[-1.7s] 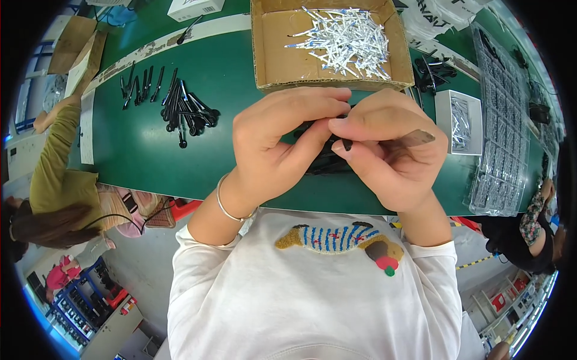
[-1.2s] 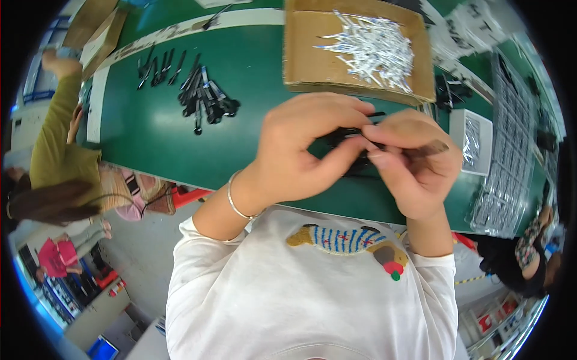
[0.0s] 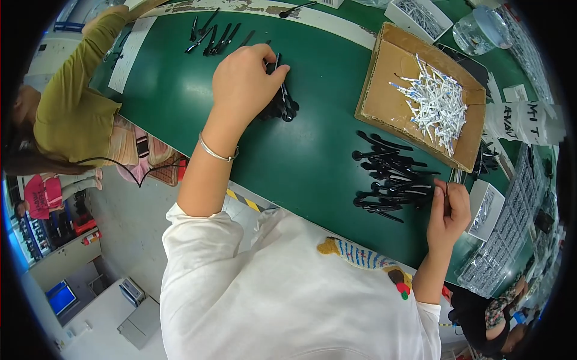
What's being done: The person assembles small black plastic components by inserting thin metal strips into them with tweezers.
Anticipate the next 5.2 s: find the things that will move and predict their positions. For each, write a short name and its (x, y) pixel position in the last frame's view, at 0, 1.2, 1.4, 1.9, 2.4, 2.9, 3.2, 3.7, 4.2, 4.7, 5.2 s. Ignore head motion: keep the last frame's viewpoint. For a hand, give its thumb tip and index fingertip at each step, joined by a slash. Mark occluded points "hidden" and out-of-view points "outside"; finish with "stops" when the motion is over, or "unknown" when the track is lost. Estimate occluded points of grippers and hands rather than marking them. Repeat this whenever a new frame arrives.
black plastic component: (273, 67) hidden hidden hidden hidden (281, 83) stops
black plastic component: hidden (398, 159) (409, 197) (407, 207) (400, 213) (417, 163) (435, 181) (430, 160) (422, 106) (416, 86) (387, 62)
left hand: (283, 70)/(269, 66) (390, 161)/(398, 156) (398, 195)/(405, 192) (392, 193)/(399, 187) (396, 198)/(407, 195) (408, 159)/(428, 141) (424, 186)/(427, 178) (426, 173)/(427, 168) (409, 106)/(411, 95) (397, 85)/(397, 78) (373, 68)/(376, 51)
right hand: (440, 186)/(440, 182) (427, 205)/(447, 184) (414, 216)/(420, 210) (409, 234)/(413, 233) (406, 238)/(414, 237) (423, 178)/(426, 159) (438, 185)/(441, 179) (453, 190)/(451, 187) (513, 157)/(508, 160) (514, 188)/(508, 201) (484, 197)/(487, 193)

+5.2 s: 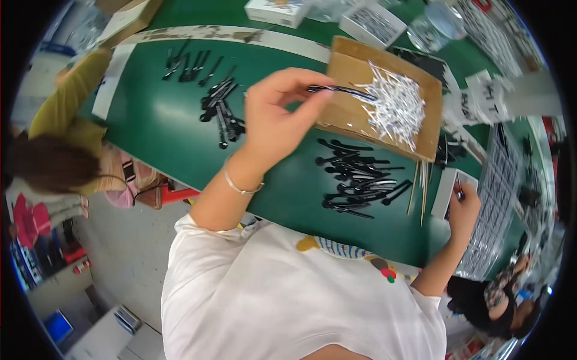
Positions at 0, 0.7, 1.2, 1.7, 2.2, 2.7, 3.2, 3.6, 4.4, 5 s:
metal tweezers: hidden (492, 214) (418, 153) (415, 146) (412, 153) (429, 154) (430, 156) (438, 158) (435, 147) (410, 153)
black plastic component: (339, 89) (356, 113) (367, 131) (364, 128) (360, 131) (371, 135) (373, 142) (375, 142) (374, 147) (368, 148)
left hand: (328, 96)/(329, 82) (339, 117)/(342, 103) (349, 137)/(349, 124) (350, 139)/(349, 124) (347, 139)/(347, 126) (349, 139)/(354, 122) (351, 147)/(357, 135) (350, 153)/(358, 140) (349, 159)/(355, 148) (354, 163)/(355, 150)
right hand: (454, 190)/(457, 186) (481, 201)/(482, 200) (389, 146)/(393, 146) (389, 139)/(392, 143) (375, 141)/(390, 139) (391, 147)/(401, 133) (390, 156)/(401, 138) (395, 150)/(410, 135) (405, 138)/(409, 128) (378, 154)/(376, 149)

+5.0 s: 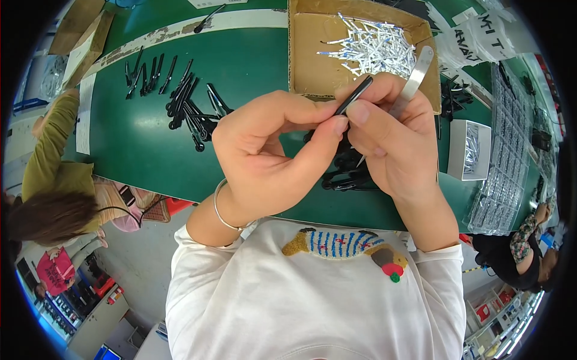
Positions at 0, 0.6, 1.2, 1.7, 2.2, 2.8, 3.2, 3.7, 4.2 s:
metal tweezers: (402, 101) (402, 100) (413, 105) (424, 105) (426, 101) (472, 111) (522, 152) (507, 189) (501, 196)
black plastic component: (344, 105) (346, 108) (354, 118) (358, 122) (357, 121) (353, 100) (417, 127) (450, 133) (448, 127)
left hand: (333, 129)/(329, 112) (333, 129)/(326, 116) (340, 138)/(330, 127) (339, 144)/(333, 132) (342, 143)/(333, 132) (344, 118)/(354, 89) (387, 123)/(413, 96) (421, 123)/(447, 99) (411, 117)/(443, 96)
right hand: (359, 111)/(355, 105) (363, 104)/(348, 97) (373, 111)/(367, 105) (381, 109)/(382, 104) (378, 103)/(375, 103) (443, 89)/(398, 69) (528, 165)/(528, 132) (496, 197)/(513, 185) (492, 203)/(505, 192)

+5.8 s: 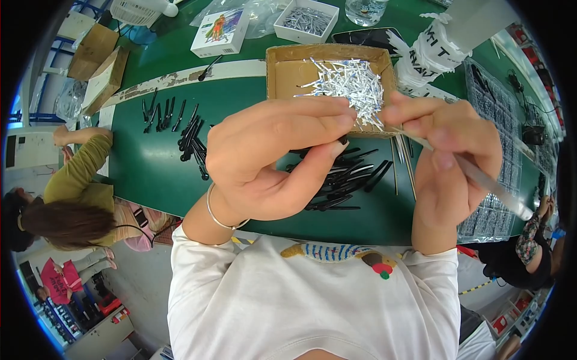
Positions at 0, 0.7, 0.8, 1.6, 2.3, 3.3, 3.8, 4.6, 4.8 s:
metal tweezers: (462, 163) (419, 200) (417, 186) (370, 143) (362, 151) (422, 129) (380, 155) (399, 158) (404, 160)
black plastic component: (343, 139) (340, 125) (331, 117) (320, 127) (336, 162) (341, 127) (331, 161) (210, 143) (213, 143)
left hand: (317, 135)/(333, 121) (342, 139)/(354, 126) (336, 134)/(348, 119) (319, 132)/(338, 118) (327, 144)/(337, 135) (337, 141)/(349, 123) (301, 172)/(311, 165) (212, 152)/(216, 143) (207, 150)/(211, 143)
right hand: (438, 148)/(430, 132) (351, 161)/(370, 137) (359, 176)/(378, 128) (387, 150)/(382, 141) (381, 164)/(383, 149) (409, 134)/(406, 104) (348, 163)/(339, 148) (366, 171)/(366, 161) (367, 169)/(367, 159)

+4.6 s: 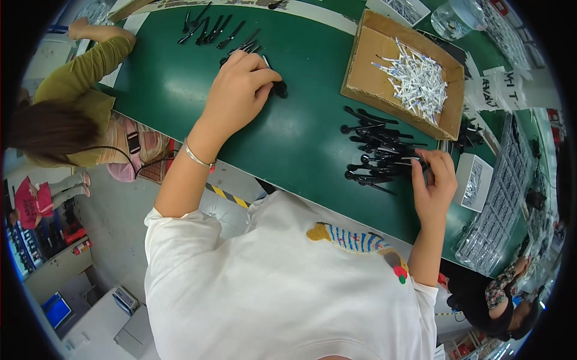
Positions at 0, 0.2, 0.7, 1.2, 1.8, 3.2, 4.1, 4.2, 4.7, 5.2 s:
metal tweezers: (483, 159) (487, 161) (497, 168) (513, 154) (498, 166) hidden (522, 142) (511, 150) (514, 143) (517, 141)
black plastic component: (410, 159) (416, 158) (457, 117) (484, 128) (470, 127) (462, 120) (477, 81) (469, 84) (479, 100) (481, 100)
left hand: (266, 81)/(277, 74) (271, 74)/(281, 67) (451, 124)/(467, 100) (451, 110)/(471, 106) (446, 115)/(467, 114) (440, 115)/(442, 110) (464, 78)/(473, 68) (457, 81)/(466, 71) (462, 98)/(477, 91) (464, 99)/(478, 92)
right hand: (417, 162)/(421, 153) (422, 160)/(427, 151) (466, 130)/(477, 119) (478, 136)/(500, 115) (475, 143)/(482, 131) (472, 181)/(473, 183) (499, 115)/(501, 111) (493, 121)/(495, 116) (489, 126)/(492, 120) (494, 120)/(496, 118)

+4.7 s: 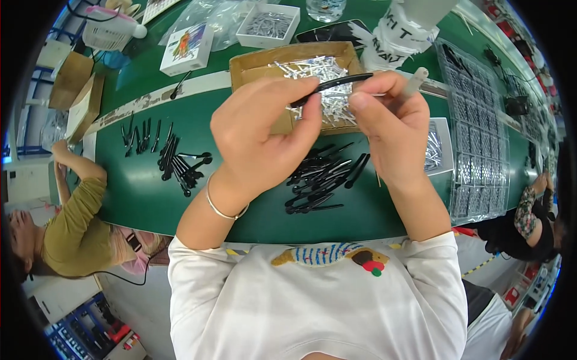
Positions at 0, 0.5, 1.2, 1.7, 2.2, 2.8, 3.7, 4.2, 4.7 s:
metal tweezers: (406, 93) (404, 89) (422, 99) (420, 105) (407, 98) (423, 118) (438, 104) (434, 104) (389, 110)
black plastic component: (331, 85) (331, 83) (327, 89) (327, 99) (326, 102) (319, 98) (339, 118) (345, 124) (341, 118)
thin metal strip: (371, 95) (370, 90) (348, 97) (343, 102) (341, 103) (338, 103) (355, 119) (356, 121) hidden
left hand: (312, 98)/(314, 82) (312, 98)/(314, 83) (307, 95)/(315, 76) (307, 105)/(318, 87) (320, 111)/(322, 93) (301, 98)/(296, 89) (318, 132)/(324, 112) (325, 140)/(326, 124) (320, 137)/(315, 129)
right hand: (357, 102)/(361, 90) (355, 93)/(362, 86) (366, 109)/(368, 97) (367, 111)/(367, 98) (364, 109)/(366, 92) (363, 124)/(366, 100) (382, 126)/(388, 106) (376, 120)/(378, 98) (352, 122)/(356, 119)

